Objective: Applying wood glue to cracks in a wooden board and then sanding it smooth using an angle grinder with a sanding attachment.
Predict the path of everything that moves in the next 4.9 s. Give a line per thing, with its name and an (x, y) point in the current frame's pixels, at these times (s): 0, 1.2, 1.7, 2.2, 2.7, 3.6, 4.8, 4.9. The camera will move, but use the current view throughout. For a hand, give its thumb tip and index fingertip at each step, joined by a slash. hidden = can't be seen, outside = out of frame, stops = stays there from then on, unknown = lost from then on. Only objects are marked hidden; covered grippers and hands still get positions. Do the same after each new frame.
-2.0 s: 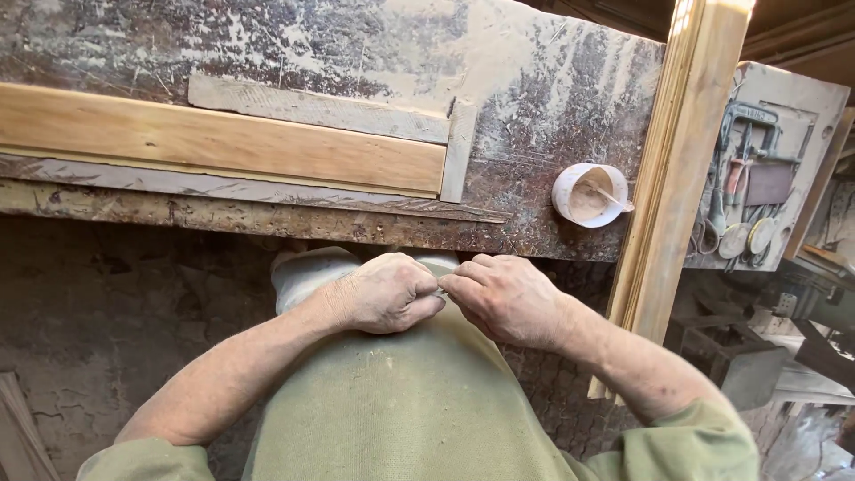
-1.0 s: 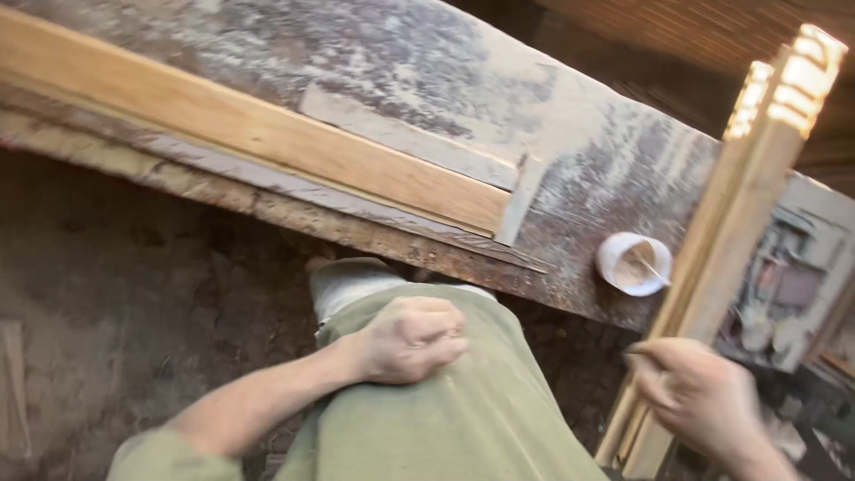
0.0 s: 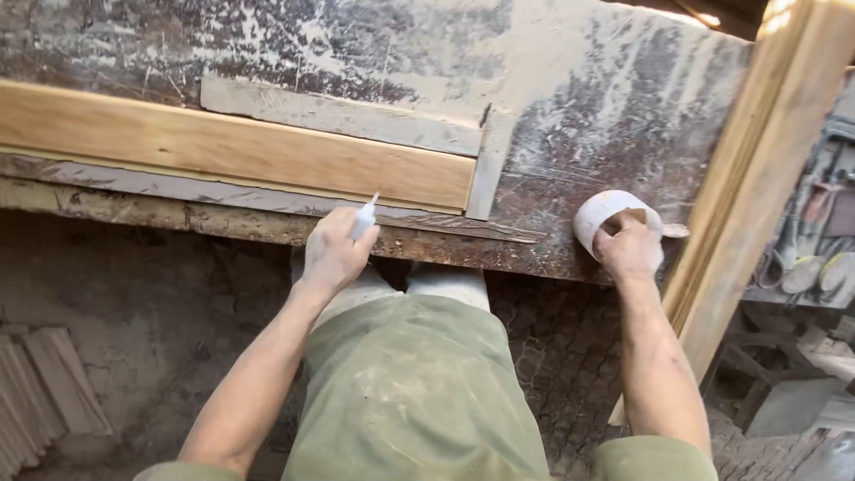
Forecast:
small white glue bottle: (363, 219) (411, 200) (403, 213) (335, 229) (271, 236) (162, 218) (363, 204) (359, 202)
left hand: (383, 228)/(365, 222) (419, 209)/(410, 223) (411, 218)/(402, 234) (348, 236)/(345, 241) (295, 241)/(290, 238) (176, 229)/(168, 213) (372, 217)/(364, 205) (364, 213)/(360, 200)
right hand: (602, 231)/(605, 224) (577, 252)/(581, 252) (473, 225)/(473, 225) (414, 190)/(414, 167) (317, 235)/(311, 171) (279, 194)/(305, 133) (579, 294)/(576, 308) (620, 284)/(637, 282)

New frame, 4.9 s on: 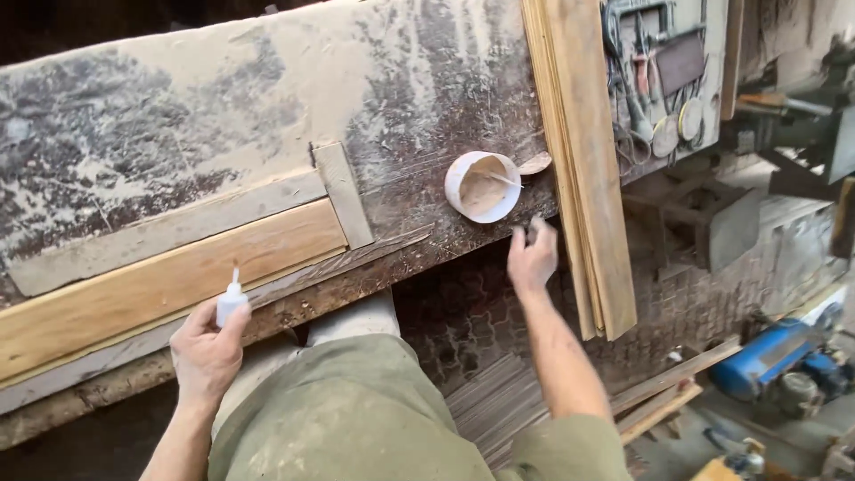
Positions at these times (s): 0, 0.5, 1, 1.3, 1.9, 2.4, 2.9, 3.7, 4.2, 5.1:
small white glue bottle: (231, 305) (217, 318) (178, 356) (125, 387) (5, 420) (29, 395) outside (70, 444) (15, 433) outside
round sandpaper disc: (534, 164) (506, 247) (391, 253) (382, 245) (90, 323) (239, 268) (236, 271) (236, 271) (236, 271) (291, 262)
left hand: (241, 312)/(233, 300) (230, 328)/(221, 311) (191, 365)/(184, 345) (139, 395)/(134, 379) (18, 411)/(25, 423) (35, 395)/(54, 419) outside (84, 439)/(104, 468) (26, 432)/(46, 448) outside
right hand: (520, 230)/(532, 220) (508, 236)/(512, 221) (375, 248)/(382, 244) (377, 258)/(373, 233) (108, 338)/(48, 325) (221, 298)/(218, 258) (474, 230)/(479, 215) (498, 171)/(507, 171) (241, 285)/(244, 282) (268, 287)/(297, 265)

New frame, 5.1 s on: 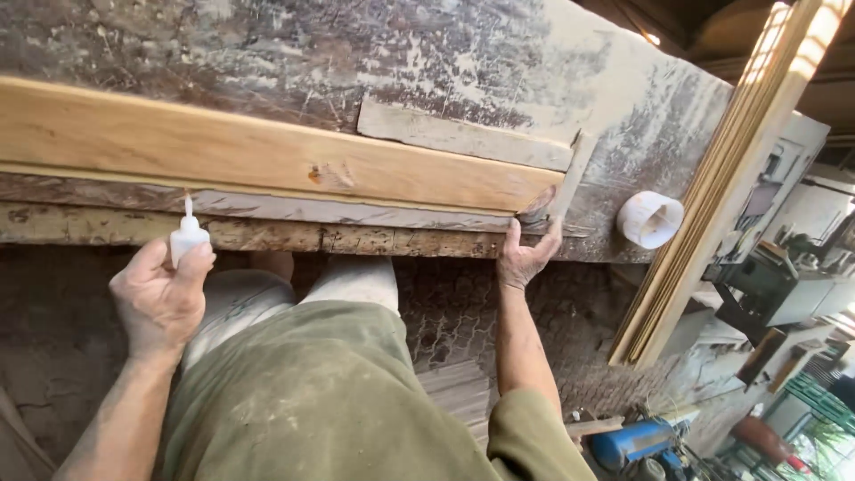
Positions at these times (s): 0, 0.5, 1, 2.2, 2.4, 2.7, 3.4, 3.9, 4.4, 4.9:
small white glue bottle: (190, 242) (207, 245) (190, 243) (305, 213) (281, 220) (168, 254) (79, 220) (121, 205) (143, 205) (25, 176)
round sandpaper disc: (537, 208) (416, 196) (416, 199) (411, 201) (403, 198) (265, 201) (186, 178) (295, 182) stops
left hand: (202, 250)/(197, 261) (225, 254)/(215, 250) (210, 249)/(201, 248) (317, 224)/(310, 239) (294, 227)/(281, 247) (185, 257)/(184, 282) (87, 220)/(112, 248) (135, 200)/(147, 236) (152, 207)/(163, 238) (45, 178)/(71, 203)
right hand: (507, 218)/(553, 213) (403, 190)/(397, 175) (399, 207)/(397, 185) (410, 210)/(404, 186) (396, 216)/(393, 187) (265, 217)/(239, 187) (206, 190)/(157, 165) (300, 199)/(271, 170) stops

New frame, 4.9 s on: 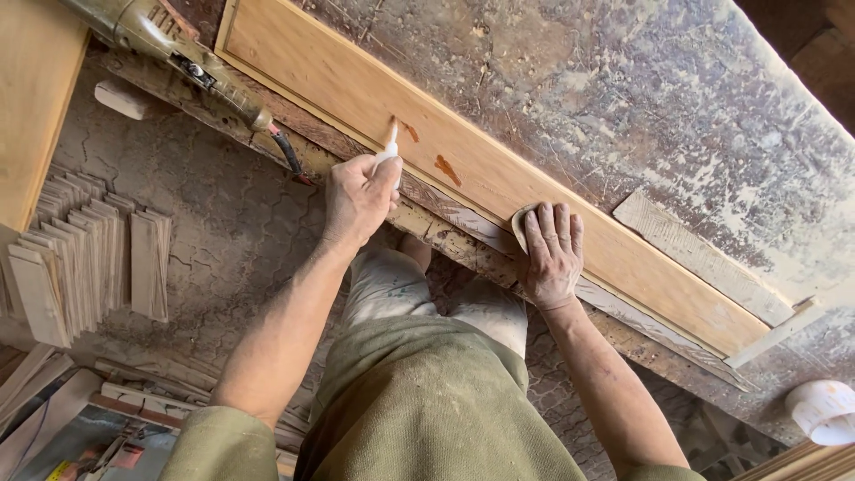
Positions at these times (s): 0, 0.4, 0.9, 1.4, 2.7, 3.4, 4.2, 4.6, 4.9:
small white glue bottle: (387, 156) (380, 142) (347, 128) (310, 202) (550, 304) (433, 260) (220, 206) (217, 199) (221, 188)
round sandpaper disc: (534, 227) (534, 227) (534, 227) (442, 172) (549, 242) (549, 242) (416, 150) (410, 141) (478, 193)
left hand: (401, 165)/(399, 186) (385, 147)/(385, 152) (348, 120)/(353, 131) (318, 197)/(328, 206) (558, 311)/(546, 315) (441, 263)/(438, 276) (228, 217)/(229, 227) (224, 212)/(229, 218) (222, 199)/(231, 203)
right hand: (523, 241)/(526, 210) (521, 242)/(527, 211) (521, 242)/(527, 210) (449, 195)/(433, 158) (782, 391)/(777, 386) (608, 303)/(610, 299) (402, 166)/(404, 136) (403, 155)/(385, 120) (472, 220)/(458, 184)

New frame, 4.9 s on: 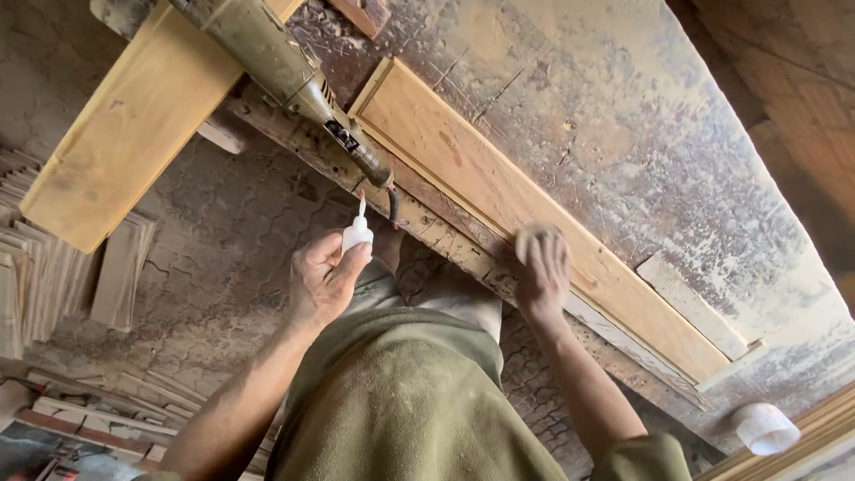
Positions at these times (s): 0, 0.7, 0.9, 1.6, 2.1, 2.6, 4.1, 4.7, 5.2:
small white glue bottle: (357, 237) (374, 209) (373, 194) (398, 165) (395, 171) (297, 236) (334, 234) (339, 229) (502, 291)
round sandpaper disc: (534, 243) (442, 173) (374, 121) (503, 199) (507, 195) (517, 186) (467, 203) (411, 111) (590, 294)
left hand: (362, 249)/(359, 249) (387, 212)/(385, 231) (383, 189)/(385, 201) (400, 151)/(395, 162) (401, 154)/(400, 166) (304, 234)/(311, 244) (337, 235)/(342, 239) (337, 235)/(338, 232) (503, 300)/(502, 292)
right hand: (536, 269)/(525, 237) (432, 199)/(430, 168) (376, 154)/(372, 125) (505, 222)/(501, 195) (512, 221)/(506, 196) (485, 213)/(507, 170) (462, 226)/(467, 193) (422, 158)/(418, 112) (589, 314)/(604, 292)

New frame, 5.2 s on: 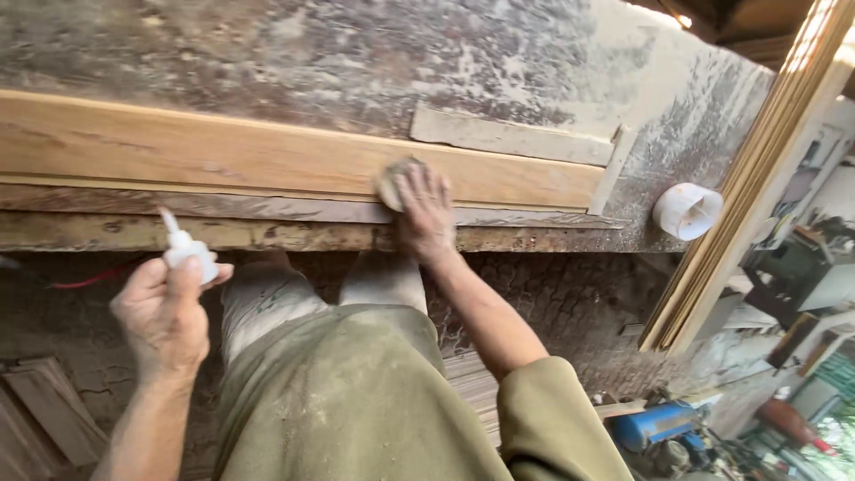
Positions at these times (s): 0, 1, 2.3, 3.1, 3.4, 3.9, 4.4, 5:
small white glue bottle: (188, 257) (440, 229) (563, 213) (555, 202) (513, 217) (442, 218) (434, 205) (307, 219)
round sandpaper disc: (399, 184) (572, 196) (633, 199) (630, 198) stops
left hand: (193, 266)/(197, 257) (452, 238)/(444, 241) (571, 222)/(558, 230) (565, 209)/(550, 223) (522, 221)/(512, 234) (450, 224)/(440, 236) (444, 214)/(435, 216) (321, 223)/(322, 233)
right hand: (412, 205)/(398, 175) (578, 211)/(568, 193) (619, 204)/(637, 194) (616, 207)/(636, 194) (614, 211)/(638, 194) (608, 213)/(641, 204) (492, 303)/(504, 297) (473, 301)/(476, 293)

